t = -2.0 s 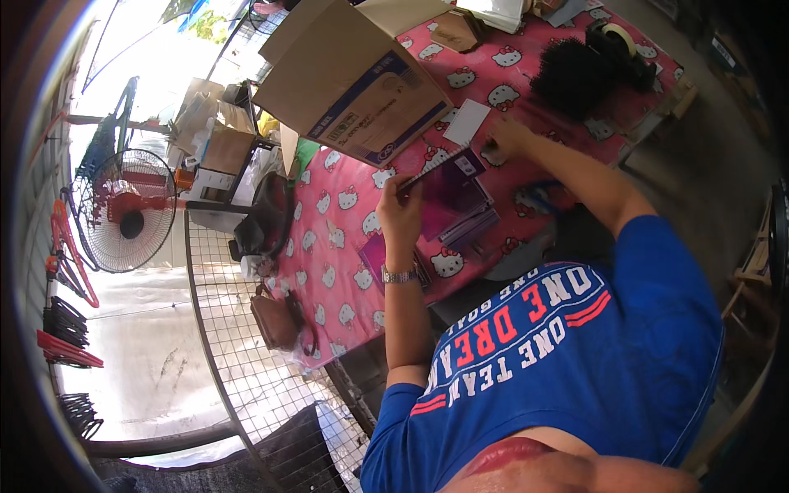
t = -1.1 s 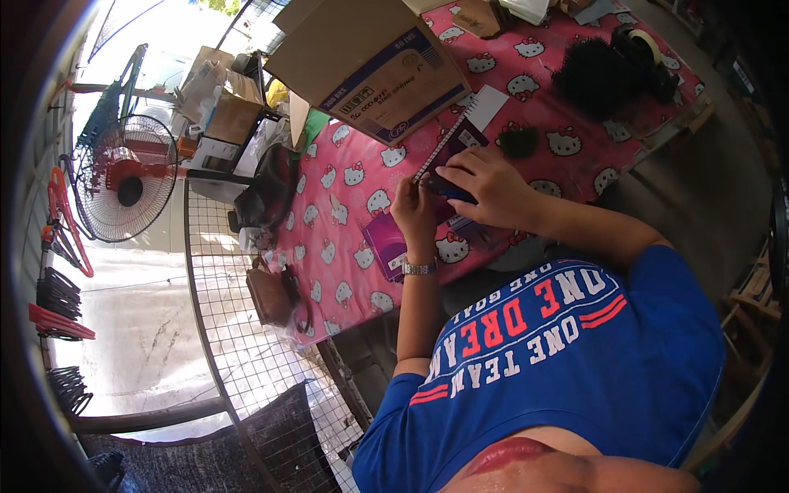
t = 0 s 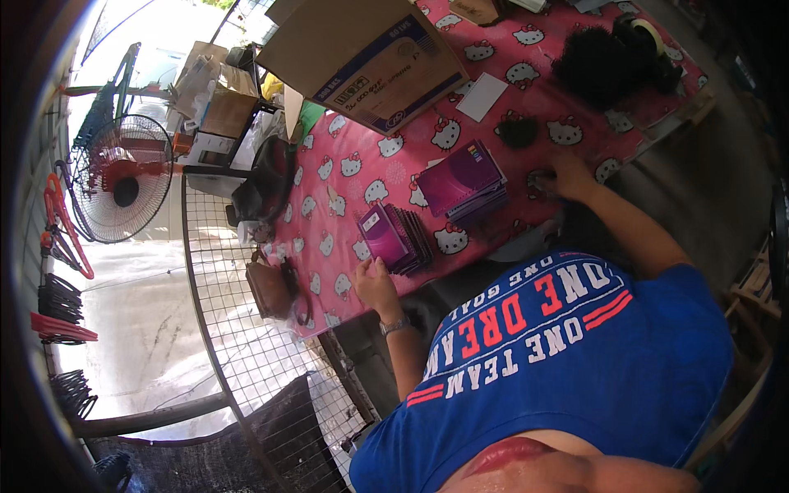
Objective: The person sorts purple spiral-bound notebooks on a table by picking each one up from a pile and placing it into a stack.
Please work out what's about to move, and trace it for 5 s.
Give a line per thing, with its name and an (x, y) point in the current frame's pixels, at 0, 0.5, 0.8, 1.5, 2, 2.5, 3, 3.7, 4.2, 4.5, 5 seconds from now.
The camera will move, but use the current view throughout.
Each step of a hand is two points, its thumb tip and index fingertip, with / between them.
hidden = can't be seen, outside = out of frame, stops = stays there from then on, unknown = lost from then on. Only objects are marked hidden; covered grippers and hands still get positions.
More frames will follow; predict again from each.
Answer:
purple spiral notebook: (459, 177) (464, 176) (459, 171) (463, 171) (468, 171) (475, 175) (473, 180) (469, 171) (467, 169) (467, 166) (469, 158)
small dark green block: (517, 132) (517, 132) (517, 132) (517, 132) (517, 132) (517, 132) (478, 146) (464, 133) (446, 129) (448, 137) (512, 127)
left hand: (377, 260)/(367, 261) (476, 199)/(474, 181) (446, 173)/(447, 158) (457, 171)/(450, 164) (464, 169)/(454, 154) (468, 169)/(459, 159) (472, 174)/(453, 158) (441, 168)/(429, 157) (441, 169)/(425, 157) (442, 167)/(425, 152) (442, 165)/(431, 161)
right hand: (547, 177)/(546, 157) (557, 97)/(559, 88) (491, 148)/(479, 142) (500, 155)/(495, 152) (497, 156)/(489, 150) (487, 120)/(486, 109) (497, 143)/(470, 146) (482, 143)/(463, 135) (468, 130)/(447, 124) (471, 133)/(455, 133) (507, 130)/(513, 121)

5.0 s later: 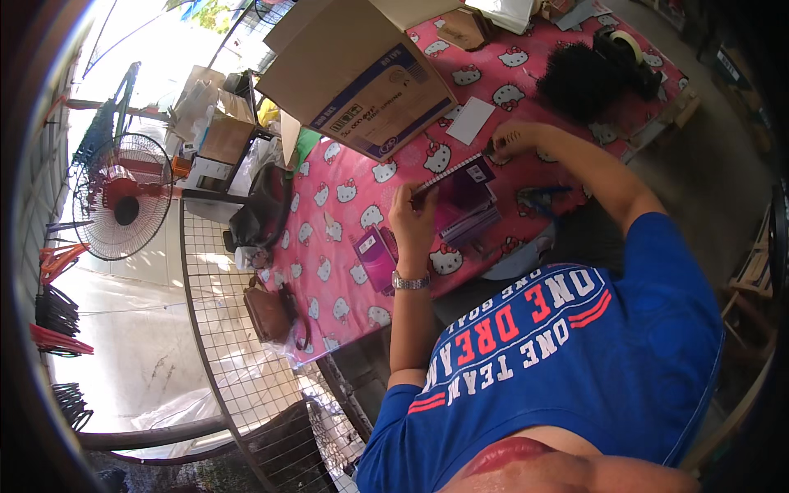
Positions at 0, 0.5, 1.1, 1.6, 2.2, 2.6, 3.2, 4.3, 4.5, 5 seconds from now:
purple spiral notebook: (454, 180) (444, 186) (447, 192) (448, 189) (447, 182) (443, 183) (429, 177) (385, 250) stops
blue-handled pliers: (540, 198) (540, 198) (540, 198) (540, 198) (540, 198) (504, 201) (457, 238) (563, 189) stops
left hand: (434, 190)/(422, 187) (429, 189)/(421, 186) (423, 188)/(406, 180) (420, 196)/(413, 199) (419, 197)/(411, 195) (419, 197)/(414, 193) (412, 208)/(409, 197) (459, 217)/(462, 207) (439, 195)/(438, 185) (443, 193)/(437, 186)
right hand: (495, 154)/(500, 145) (455, 177)/(444, 161) (438, 194)/(436, 186) (479, 123)/(483, 106) (531, 206)/(517, 177) (505, 210)/(500, 171) (446, 239)/(434, 220) (558, 113)/(556, 110) (521, 115)/(507, 105) (468, 173)/(460, 171)

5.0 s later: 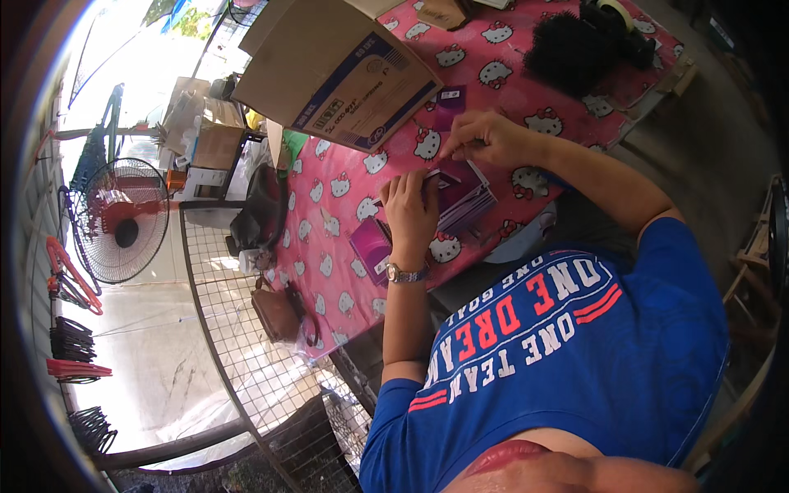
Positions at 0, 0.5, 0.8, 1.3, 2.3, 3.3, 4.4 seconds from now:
purple spiral notebook: (428, 186) (435, 185) (431, 187) (424, 193) (443, 183) (442, 177) (442, 159)
small dark green block: (493, 131) (493, 131) (493, 131) (499, 149) (450, 153) (475, 104) (503, 115)
blue-handled pliers: (545, 180) (545, 180) (545, 180) (545, 180) (545, 180) (545, 180) (439, 201)
left hand: (433, 179)/(426, 172) (445, 177)/(439, 164) (438, 179)/(431, 172) (439, 186)/(430, 178) (420, 184)/(409, 175) (418, 180)/(407, 175) (406, 179)/(406, 169)
right hand: (456, 157)/(448, 155) (459, 161)/(437, 144) (443, 129)/(435, 127) (511, 161)/(490, 143) (469, 144)/(430, 152) (485, 127)/(469, 109) (446, 214)/(430, 181)

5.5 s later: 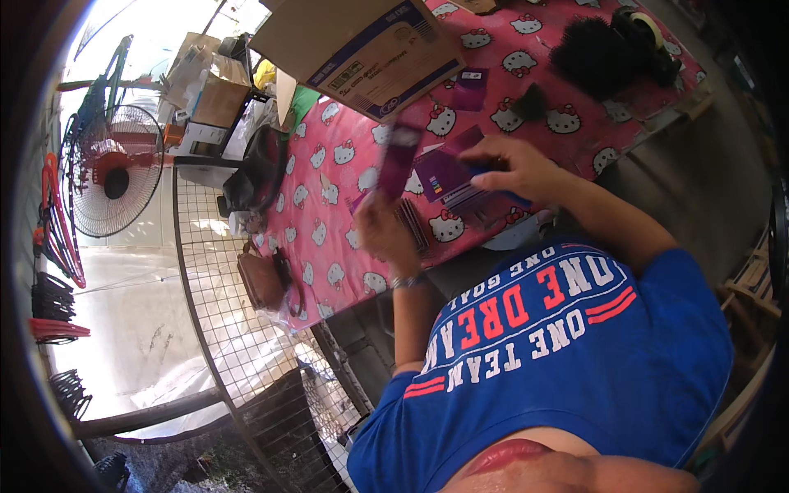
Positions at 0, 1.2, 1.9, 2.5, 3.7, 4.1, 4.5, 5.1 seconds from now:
purple spiral notebook: (398, 160) (383, 225) stops
purple spiral notebook: hidden hidden hidden hidden hidden hidden (419, 182) (428, 164)
bunch of purple notebooks: hidden (456, 141) (447, 147) (458, 150) (405, 185) (440, 178) (493, 167) (493, 167)
loose purple and white notebook cover: (470, 89) (470, 89) (470, 89) (470, 89) (468, 94) (440, 157) hidden hidden
blue-handled pliers: (503, 181) (565, 167) stops
left hand: (376, 200)/(375, 196) (454, 170)/(435, 143) (400, 165)/(408, 165) (443, 185)/(460, 184) (397, 175)/(413, 151) (421, 141)/(439, 124) (452, 159)/(451, 133) (456, 192)/(449, 164)
right hand: (480, 179)/(468, 161) (455, 132)/(453, 125) (453, 129)/(442, 115) (460, 133)/(459, 116) (478, 89)/(478, 72) (428, 147)/(410, 125) (534, 83)/(541, 68) (559, 61)/(556, 53)

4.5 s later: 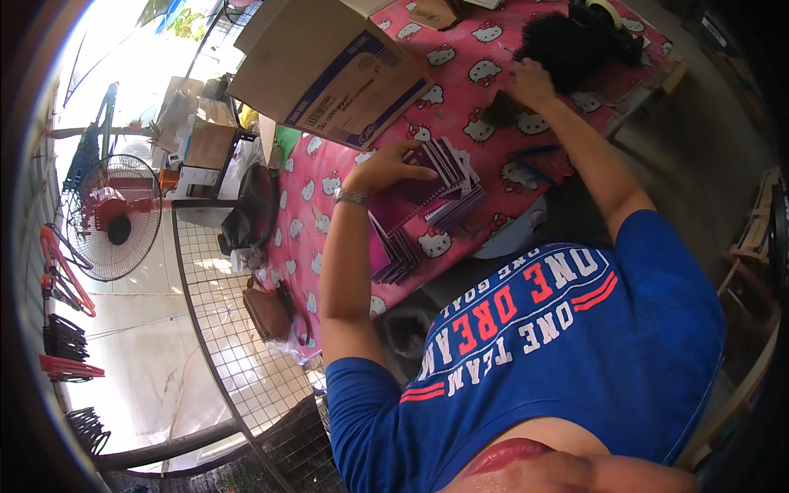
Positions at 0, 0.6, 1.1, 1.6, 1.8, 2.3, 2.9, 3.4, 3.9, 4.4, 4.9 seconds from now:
purple spiral notebook: (406, 197) (412, 178) (415, 173) (421, 170) (420, 170) (426, 172) (426, 168) (427, 171) (432, 170) (429, 169) (425, 153)
small dark green block: (501, 110) (501, 110) (501, 110) (501, 110) (501, 110) (501, 110) (501, 111) (441, 130) (426, 137) (406, 135) (501, 112)
left hand: (433, 171)/(431, 146) (442, 202)/(432, 177) (426, 168)/(421, 155) (432, 165)/(429, 154) (432, 165)/(430, 154) (442, 169)/(435, 149) (441, 166)/(434, 153) (446, 172)/(428, 160) (418, 172)/(401, 163) (416, 171)/(401, 164) (399, 168)/(397, 167)
right hand: (509, 86)/(513, 70) (529, 60)/(525, 54) (459, 150)/(453, 128) (456, 139)/(443, 137) (464, 141)/(448, 141) (456, 158)/(439, 132) (484, 119)/(474, 104) (459, 136)/(433, 139) (443, 141)/(421, 139) (423, 149)/(407, 150) (523, 157)/(507, 122)

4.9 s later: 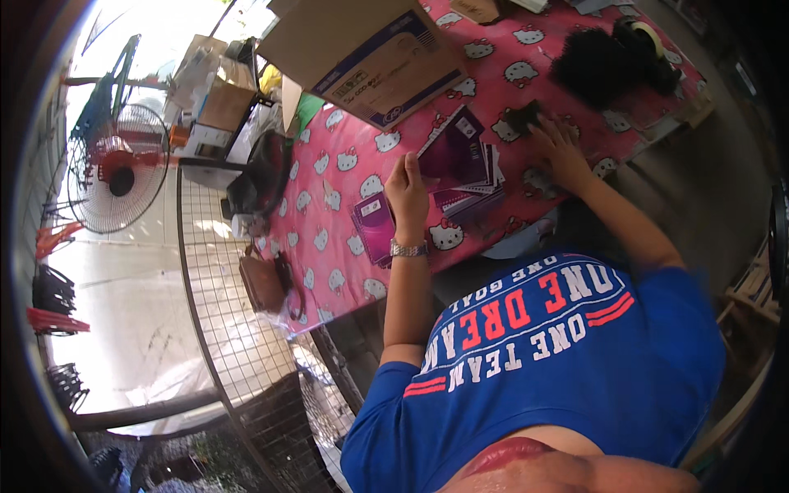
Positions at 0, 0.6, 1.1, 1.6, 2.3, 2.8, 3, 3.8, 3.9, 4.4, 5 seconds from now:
purple spiral notebook: (452, 147) (449, 143) (445, 142) (421, 138) (369, 225) (372, 225) (377, 230) stops
blue-handled pliers: (549, 177) (465, 175) (448, 185) (443, 196) (546, 174) (563, 178) stops
left hand: (420, 158)/(417, 157) (423, 152)/(418, 148) (422, 166)/(421, 156) (406, 172)/(399, 156) (384, 200)/(368, 188) (390, 206)/(357, 198) (463, 193)/(457, 168) (462, 153)/(456, 144) (461, 152)/(456, 143) (465, 154)/(462, 143) (471, 161)/(470, 150)
right hand: (541, 166)/(531, 128) (479, 191)/(463, 151) (462, 193)/(441, 161) (447, 205)/(433, 167) (549, 179)/(546, 151) (574, 88)/(574, 82) (573, 82)/(571, 78) (478, 140)/(469, 132) (479, 141)/(469, 134) (488, 150)/(480, 145) (499, 121)/(498, 108)

